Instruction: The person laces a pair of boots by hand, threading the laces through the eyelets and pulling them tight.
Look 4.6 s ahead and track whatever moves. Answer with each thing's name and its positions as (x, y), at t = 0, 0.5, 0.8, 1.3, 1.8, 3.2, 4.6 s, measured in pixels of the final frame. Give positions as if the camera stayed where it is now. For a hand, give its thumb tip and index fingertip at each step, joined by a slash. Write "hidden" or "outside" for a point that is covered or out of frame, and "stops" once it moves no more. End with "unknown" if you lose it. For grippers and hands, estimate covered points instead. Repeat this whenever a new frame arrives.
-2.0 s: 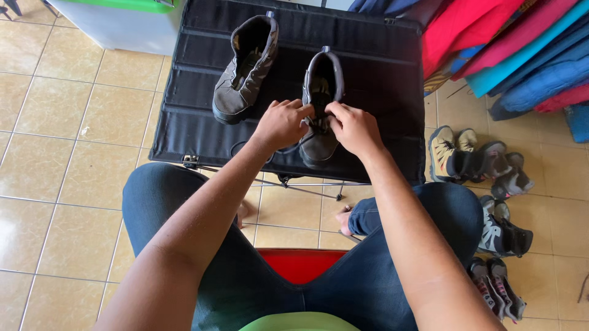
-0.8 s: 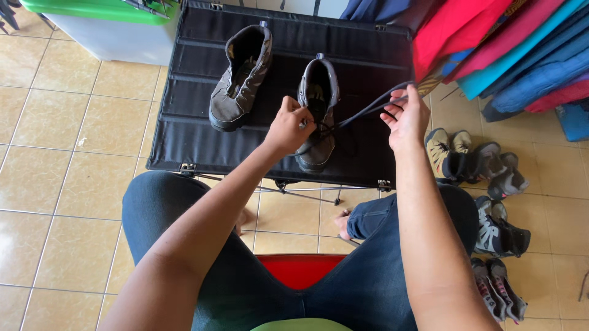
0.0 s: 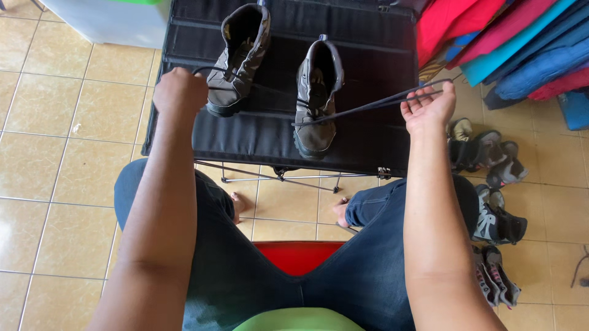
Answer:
dark shoelace: (318, 120) (310, 120) (310, 117) (293, 116) (314, 115) (323, 127) (324, 119)
left hand: (197, 78)/(187, 87) (274, 100)/(282, 90) (274, 100)/(272, 98) (232, 100)/(214, 85) (312, 121)/(315, 113) (325, 113)/(316, 123) (321, 116)/(323, 111)
right hand: (447, 80)/(430, 89) (381, 103)/(385, 98) (346, 111)/(345, 105) (313, 124)/(313, 118) (334, 111)/(332, 112) (363, 130)/(366, 136) (335, 115)/(333, 111)

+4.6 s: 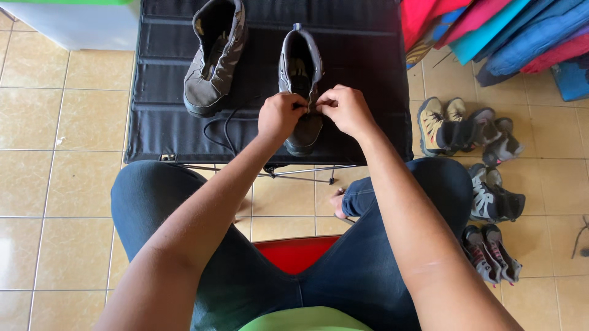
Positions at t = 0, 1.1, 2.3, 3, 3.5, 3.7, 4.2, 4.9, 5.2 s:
dark shoelace: (307, 112) (305, 108) (307, 110) (305, 110) (282, 106) (263, 112) stops
left hand: (304, 109)/(306, 103) (300, 104)/(297, 102) (301, 107)/(296, 105) (302, 113)/(296, 111) (244, 96)/(236, 80) (299, 115)/(300, 105) (206, 81)/(198, 82) (256, 77)/(258, 85) (252, 83)/(261, 74)

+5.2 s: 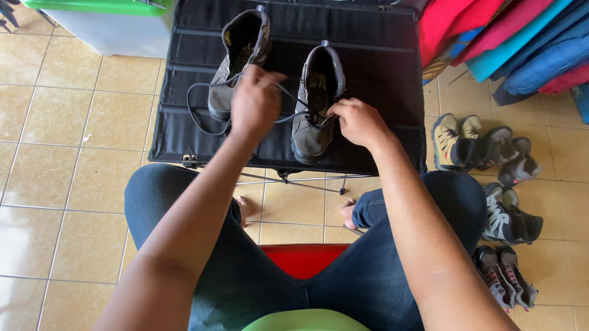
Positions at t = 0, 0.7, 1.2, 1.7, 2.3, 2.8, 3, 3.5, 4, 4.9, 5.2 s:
dark shoelace: (285, 115) (253, 112) (250, 114) (252, 113) (253, 114) (254, 113) (253, 112) (256, 112) (256, 112) (269, 110) (273, 132)
left hand: (274, 90)/(283, 82) (308, 108)/(303, 107) (303, 124)/(297, 114) (308, 126)/(308, 113) (307, 115)/(307, 105) (302, 114)/(312, 90) (311, 123)/(313, 92) (318, 131)/(313, 85) (317, 102)/(311, 70) (291, 115)/(282, 118) (260, 67)/(270, 73)
right hand: (343, 112)/(330, 116) (327, 121)/(330, 114) (325, 121)/(327, 121) (320, 120)/(321, 122) (310, 124)/(311, 116) (318, 108)/(320, 106) (321, 107)/(322, 106) (326, 104)/(325, 105) (322, 109)/(316, 111) (318, 109)/(316, 108) (319, 137)/(321, 140)

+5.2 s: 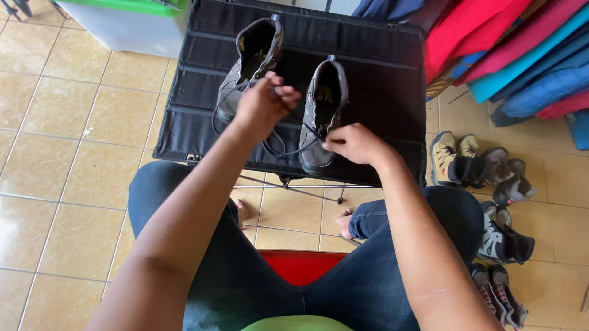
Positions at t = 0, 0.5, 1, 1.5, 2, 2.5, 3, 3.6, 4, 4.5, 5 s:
dark shoelace: (281, 138) (285, 111) (324, 131) (294, 143) (290, 148) (292, 147) (294, 147) (295, 145) (304, 142) (307, 139) (302, 144)
left hand: (272, 74)/(282, 80) (333, 129)/(336, 135) (327, 121)/(323, 134) (307, 100)/(314, 96) (299, 109)/(301, 109) (304, 114)/(303, 110) (305, 114)/(306, 112) (310, 117)/(310, 113) (303, 113)/(315, 108) (309, 117)/(312, 112) (312, 115)/(314, 113)
right hand: (325, 146)/(327, 148) (327, 105)/(319, 127) (342, 101)/(335, 104) (301, 128)/(297, 131) (312, 123)/(319, 119) (308, 131)/(309, 120) (316, 122)/(312, 118) (317, 124)/(312, 115) (321, 121)/(322, 122) (347, 123)/(350, 126) (329, 126)/(331, 126)

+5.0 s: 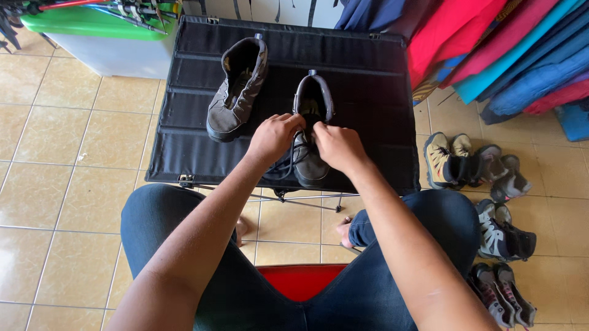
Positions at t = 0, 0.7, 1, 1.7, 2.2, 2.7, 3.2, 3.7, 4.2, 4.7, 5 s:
dark shoelace: (293, 156) (294, 156) (307, 146) (308, 147) (299, 152) (312, 142) (314, 141) (318, 130) (329, 137) (334, 155) (314, 143)
left hand: (300, 127)/(302, 125) (298, 127)/(297, 126) (296, 125)/(296, 125) (297, 125)/(295, 126) (298, 125)/(297, 126) (296, 123)/(296, 126) (296, 123)/(299, 124) (315, 140)/(317, 127) (331, 145)/(327, 143) (329, 137)/(329, 141) (317, 119)/(323, 126)
right hand: (318, 137)/(319, 136) (313, 138)/(312, 137) (363, 125)/(360, 122) (341, 128)/(339, 126) (309, 137)/(309, 128) (362, 121)/(361, 119) (372, 118)/(368, 116) (347, 124)/(342, 123) (365, 106)/(363, 98) (361, 105)/(360, 91) (330, 161)/(323, 160)

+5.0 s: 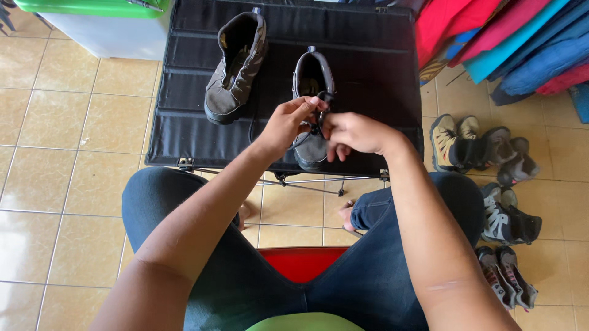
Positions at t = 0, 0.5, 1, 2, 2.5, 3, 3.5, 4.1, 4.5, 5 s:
dark shoelace: (315, 124) (324, 127) (340, 114) (325, 119) (325, 119) (323, 119) (322, 120) (323, 121) (323, 121) (318, 126)
left hand: (317, 98)/(324, 106) (350, 131)/(351, 131) (323, 114)/(315, 108) (318, 108)/(317, 107) (318, 109)/(318, 106) (318, 119)/(319, 116) (319, 119)/(317, 118) (322, 119)/(321, 116) (323, 122)/(321, 119) (313, 116)/(309, 113)
right hand: (331, 142)/(324, 142) (337, 97)/(336, 105) (356, 108)/(352, 115) (332, 110)/(330, 109) (333, 111)/(332, 110) (329, 118)/(328, 114) (332, 116)/(331, 111) (332, 115)/(327, 111) (331, 116)/(328, 115) (334, 115)/(334, 114)

